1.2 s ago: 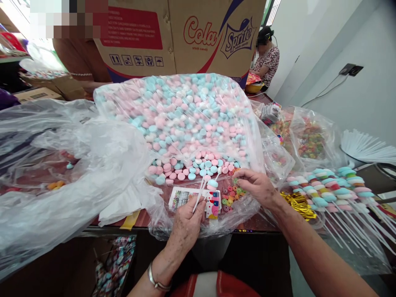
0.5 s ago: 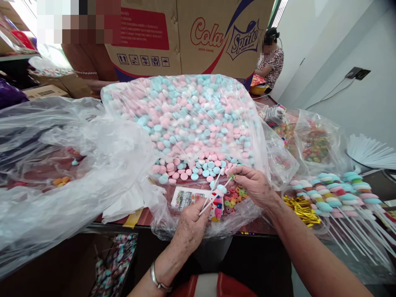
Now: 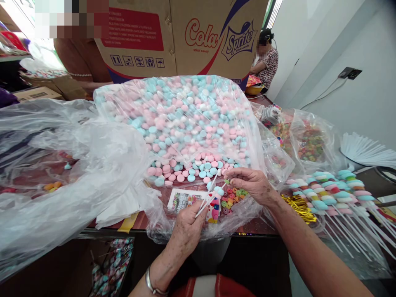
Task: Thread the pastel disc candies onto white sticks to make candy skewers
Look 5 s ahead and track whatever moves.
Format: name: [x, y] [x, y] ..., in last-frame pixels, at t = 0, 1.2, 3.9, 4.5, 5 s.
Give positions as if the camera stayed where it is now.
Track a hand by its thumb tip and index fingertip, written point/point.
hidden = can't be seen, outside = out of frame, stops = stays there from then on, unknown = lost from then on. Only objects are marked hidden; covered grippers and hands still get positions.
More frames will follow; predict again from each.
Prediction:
white sticks: [207, 194] [206, 195] [193, 192] [198, 195] [199, 193]
pastel candy skewer: [216, 194] [216, 193] [206, 188] stops
green ring candy: [227, 181] [224, 183] [209, 179] [213, 182] [212, 182]
left hand: [207, 208]/[208, 219] [207, 206]/[210, 215] [201, 202]/[204, 205] [203, 203]/[208, 207] [203, 203]/[207, 207]
right hand: [230, 182]/[226, 175] [233, 181]/[226, 176] [216, 170]/[218, 167] [222, 169]/[218, 163] [217, 175]/[211, 168]

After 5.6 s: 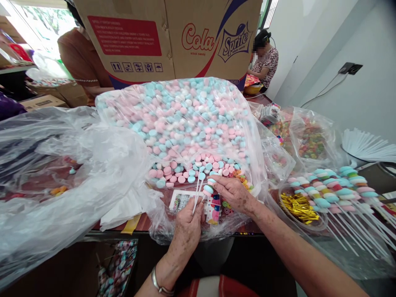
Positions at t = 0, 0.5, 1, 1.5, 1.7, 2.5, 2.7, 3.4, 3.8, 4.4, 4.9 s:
white sticks: [197, 194] [195, 193] [194, 194] [196, 193] [196, 193] [205, 198] [205, 199] [205, 198] [206, 197] [205, 199] [194, 195]
pastel candy skewer: [207, 191] [204, 193] [205, 191] [206, 189] [205, 191] [213, 194] [214, 194] [215, 195] [215, 195] [215, 199] [207, 191]
pastel disc candy: [212, 181] [207, 185] [208, 183] [209, 182] [208, 185] [218, 188] [219, 188] [219, 189] [220, 190] [220, 196] [209, 185]
red ring candy: hidden hidden hidden hidden hidden [227, 175] [227, 176] [230, 176] [227, 182] [225, 193] [212, 179]
left hand: [203, 202]/[205, 210] [201, 203]/[206, 202] [201, 203]/[205, 204] [201, 203]/[205, 207] [202, 203]/[204, 214] [207, 206]/[211, 213] [207, 207]/[210, 214] [207, 206]/[210, 215] [207, 206]/[211, 215] [208, 208]/[211, 217] [202, 203]/[203, 216]
right hand: [214, 185]/[204, 179] [209, 189]/[200, 182] [231, 177]/[225, 180] [228, 190]/[227, 192] [227, 194]/[225, 196] [228, 177]/[226, 173] [227, 179]/[223, 174] [231, 178]/[227, 174] [229, 183]/[225, 175] [223, 196]/[220, 193] [225, 172]/[221, 170]

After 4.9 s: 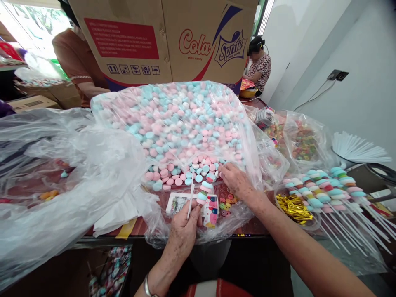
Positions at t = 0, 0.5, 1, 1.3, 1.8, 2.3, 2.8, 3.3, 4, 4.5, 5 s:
white sticks: [191, 197] [192, 196] [193, 196] [193, 196] [195, 196] [201, 197] [201, 198] [201, 196] [194, 194] [188, 194] [181, 193]
pastel candy skewer: [204, 193] [204, 191] [205, 191] [206, 191] [206, 192] [211, 195] [211, 195] [210, 194] [207, 190] [306, 163] [323, 172]
pastel disc candy: [207, 187] [207, 186] [208, 186] [208, 186] [209, 187] [214, 190] [214, 190] [212, 189] [208, 188] hidden hidden
red ring candy: [209, 181] [209, 180] [210, 179] [211, 180] [212, 180] [218, 184] [218, 183] [216, 183] hidden hidden hidden
pale pink disc candy: hidden hidden [227, 179] [225, 190] [221, 187] [225, 176] [225, 174] [218, 178] [212, 179] [310, 147] hidden
right hand: [222, 174]/[218, 172] [223, 179]/[217, 178] [229, 181]/[221, 177] [227, 190]/[223, 191] [224, 189]/[218, 188] [225, 176]/[224, 172] [224, 174]/[223, 171] [219, 179]/[214, 173] [213, 188]/[206, 173] [312, 159]/[304, 141] [326, 168]/[315, 161]

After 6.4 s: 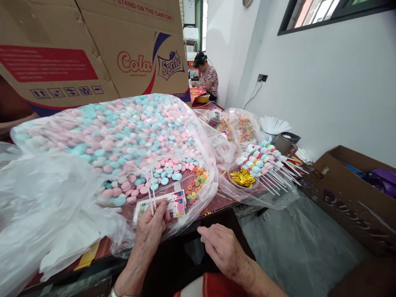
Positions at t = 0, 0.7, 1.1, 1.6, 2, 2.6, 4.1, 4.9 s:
white sticks: [152, 198] [153, 196] [151, 199] [172, 204] [157, 199] [158, 198] [170, 196] [168, 198]
blue disc candy: hidden hidden hidden hidden hidden [189, 182] [181, 173] [173, 184]
left hand: [168, 201]/[169, 204] [168, 201]/[169, 206] [167, 202]/[169, 206] [171, 209]/[180, 219] [163, 205]/[171, 207] [165, 203]/[170, 207] [172, 205]/[174, 216] [171, 204]/[173, 215]
right hand: [208, 237]/[196, 233] [207, 240]/[195, 235] [209, 246]/[196, 241] [175, 200]/[171, 198] [179, 177]/[176, 177] [192, 181]/[185, 181] [182, 172]/[179, 170] [175, 186]/[168, 181]

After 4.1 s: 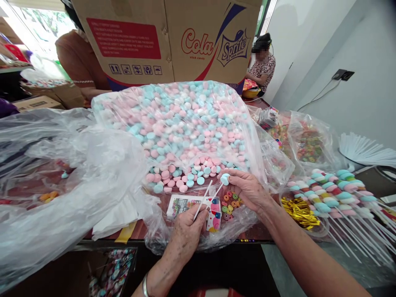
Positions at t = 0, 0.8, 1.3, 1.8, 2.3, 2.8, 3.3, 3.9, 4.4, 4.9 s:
white sticks: [207, 199] [203, 199] [203, 201] [203, 202] [204, 202] [211, 207] [209, 205] [198, 203] [193, 202] [191, 202]
blue disc candy: [225, 178] [213, 187] [207, 199] [208, 199] [210, 200] [213, 203] [212, 201] [203, 200] stops
orange ring candy: hidden hidden hidden hidden hidden [229, 183] [222, 188] [206, 191] stops
left hand: [207, 210]/[207, 224] [206, 209]/[206, 221] [205, 208]/[204, 225] [205, 209]/[204, 224] [206, 210]/[205, 224] [209, 214]/[212, 223] [208, 211]/[209, 225] [202, 209]/[203, 223] [200, 208]/[201, 221] [199, 207]/[201, 217]
right hand: [227, 179]/[222, 173] [214, 191]/[207, 182] [233, 186]/[229, 189] [236, 190]/[233, 195] [231, 193]/[228, 197] [231, 186]/[228, 182] [225, 188]/[217, 184] [219, 177]/[211, 171] [225, 185]/[223, 190] [222, 178]/[219, 179]

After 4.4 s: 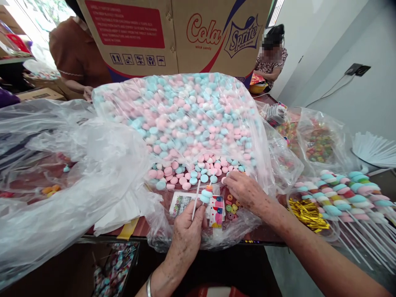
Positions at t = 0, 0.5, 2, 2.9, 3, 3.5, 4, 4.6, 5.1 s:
white sticks: [197, 200] [194, 200] [200, 201] [208, 203] [208, 203] [207, 201] [207, 203] stops
blue disc candy: [205, 196] [205, 196] [208, 198] [214, 200] [213, 199] [212, 198] stops
orange ring candy: [209, 189] [208, 188] [212, 189] [218, 193] [217, 192] [216, 192] [214, 191] [212, 194] [213, 194]
blue and white disc candy: hidden hidden [226, 174] [227, 174] [226, 174] [223, 175] [218, 181] [215, 188] [215, 188]
right hand: [230, 183]/[227, 188] [227, 176]/[223, 177] [228, 176]/[224, 175] [228, 172]/[224, 167] [227, 172]/[224, 167] [225, 176]/[221, 168] [222, 183]/[214, 175] [234, 182]/[224, 177] [235, 191]/[233, 196]

